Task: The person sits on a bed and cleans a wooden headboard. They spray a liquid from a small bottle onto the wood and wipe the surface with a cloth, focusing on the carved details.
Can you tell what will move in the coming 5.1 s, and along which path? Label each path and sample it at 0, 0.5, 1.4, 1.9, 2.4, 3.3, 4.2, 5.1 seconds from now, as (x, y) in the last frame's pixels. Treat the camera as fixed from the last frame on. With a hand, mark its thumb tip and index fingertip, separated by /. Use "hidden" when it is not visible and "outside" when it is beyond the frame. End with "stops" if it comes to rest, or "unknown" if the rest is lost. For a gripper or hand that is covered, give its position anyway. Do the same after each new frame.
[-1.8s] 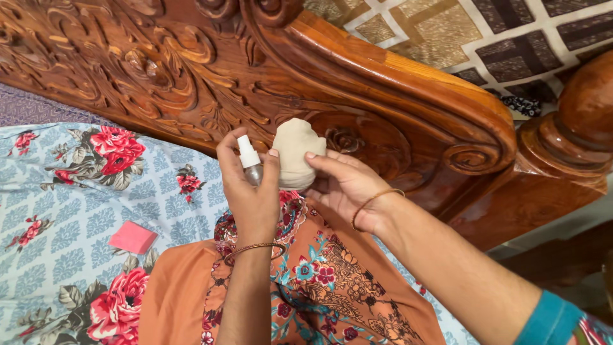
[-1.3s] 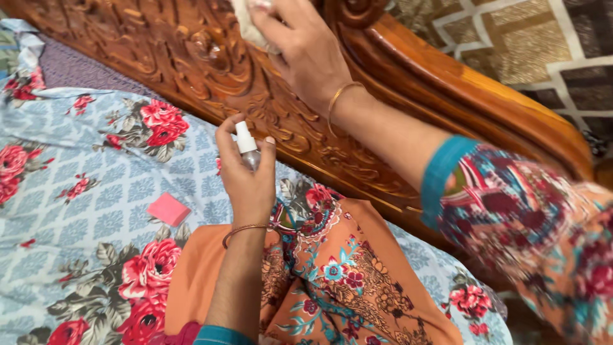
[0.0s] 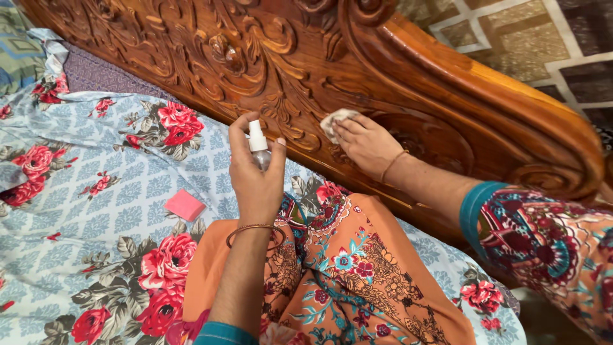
small clear spray bottle with white nozzle: (259, 147) (288, 148) (284, 145) (289, 149) (313, 151) (336, 153) (310, 154) (320, 155)
beige cleaning cloth: (336, 124) (374, 154) (341, 107) (347, 141) (382, 171) (410, 177) (394, 182) (378, 179)
left hand: (280, 140)/(257, 116) (308, 142)/(287, 117) (305, 137)/(285, 114) (308, 144)/(289, 119) (333, 148)/(317, 122) (355, 153)/(342, 125) (328, 154)/(314, 129) (338, 154)/(324, 129)
right hand: (351, 150)/(339, 132) (381, 176)/(374, 161) (348, 134)/(334, 111) (352, 163)/(343, 142) (397, 196)/(387, 176) (426, 202)/(410, 181) (407, 197)/(397, 180) (387, 193)/(377, 179)

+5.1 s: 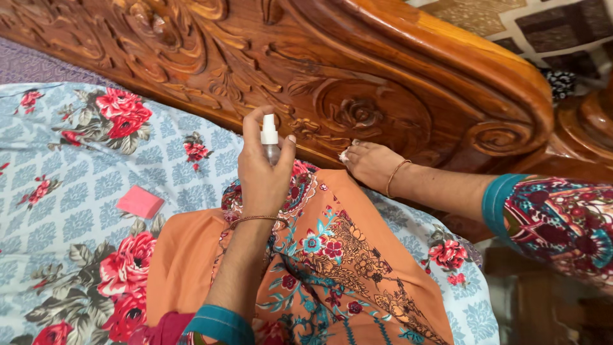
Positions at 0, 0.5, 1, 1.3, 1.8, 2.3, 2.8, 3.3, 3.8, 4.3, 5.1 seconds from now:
small clear spray bottle with white nozzle: (270, 140) (274, 140) (283, 137) (281, 140) (281, 139) (287, 137) (294, 136) (321, 142) (315, 139) (283, 139) (256, 147)
beige cleaning cloth: (345, 156) (373, 154) (372, 155) (374, 154) (379, 153) (361, 163) (334, 143) (356, 159) (386, 122) hidden hidden
left hand: (290, 137)/(270, 111) (295, 135)/(276, 110) (304, 134)/(285, 106) (301, 138)/(283, 111) (302, 135)/(283, 110) (307, 133)/(288, 106) (321, 132)/(296, 105) (345, 140)/(327, 112) (338, 138)/(320, 110) (305, 135)/(285, 108) (277, 143)/(255, 116)
right hand: (355, 169)/(344, 156) (391, 169)/(379, 157) (391, 169)/(374, 153) (390, 167)/(377, 153) (396, 172)/(376, 152) (376, 164)/(361, 151) (353, 122)/(330, 129) (375, 143)/(353, 147) (388, 144)/(385, 120) (347, 115)/(336, 97) (345, 167)/(339, 164)

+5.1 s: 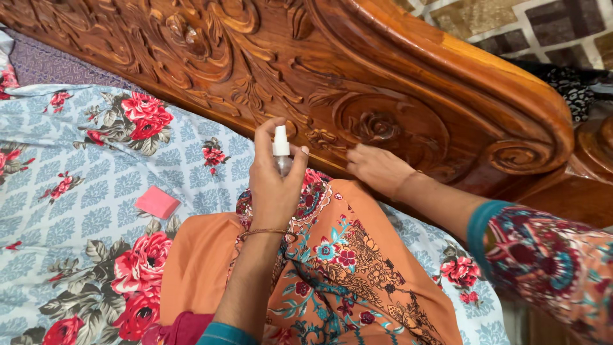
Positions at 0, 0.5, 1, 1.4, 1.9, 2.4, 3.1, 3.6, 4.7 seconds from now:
small clear spray bottle with white nozzle: (282, 151) (310, 149) (342, 157) (332, 146) (355, 127) (385, 93) (320, 63) (320, 66) (284, 59)
beige cleaning cloth: hidden hidden (382, 173) (370, 182) (426, 148) (523, 105) (401, 42) (408, 53) (432, 53)
left hand: (302, 148)/(282, 121) (331, 147)/(314, 120) (368, 157)/(351, 128) (355, 146)/(340, 116) (378, 128)/(365, 97) (410, 95)/(400, 54) (342, 65)/(327, 19) (334, 70)/(329, 19) (297, 65)/(292, 15)
right hand: (362, 175)/(356, 172) (404, 193)/(393, 191) (406, 143)/(384, 138) (391, 160)/(363, 162) (431, 146)/(426, 130) (519, 131)/(535, 86) (371, 77)/(388, 19) (412, 100)/(391, 61) (421, 107)/(399, 68)

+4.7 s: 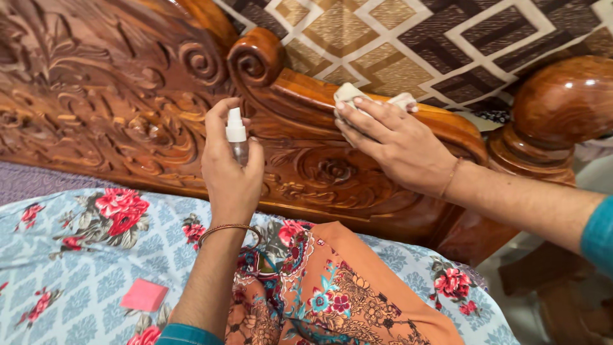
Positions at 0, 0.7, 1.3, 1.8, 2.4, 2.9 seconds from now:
small clear spray bottle with white nozzle: (237, 138) (205, 162) (307, 136) (325, 139) (258, 160) (213, 184)
beige cleaning cloth: (362, 102) (300, 95) (403, 124) (450, 141) (355, 112) (272, 99)
left hand: (250, 139)/(234, 102) (221, 158)/(200, 123) (317, 137)/(312, 97) (336, 140)/(329, 100) (270, 160)/(254, 124) (227, 182)/(204, 149)
right hand: (368, 146)/(339, 120) (316, 139)/(284, 118) (425, 167)/(392, 144) (462, 188)/(435, 158) (356, 160)/(330, 132) (286, 143)/(261, 121)

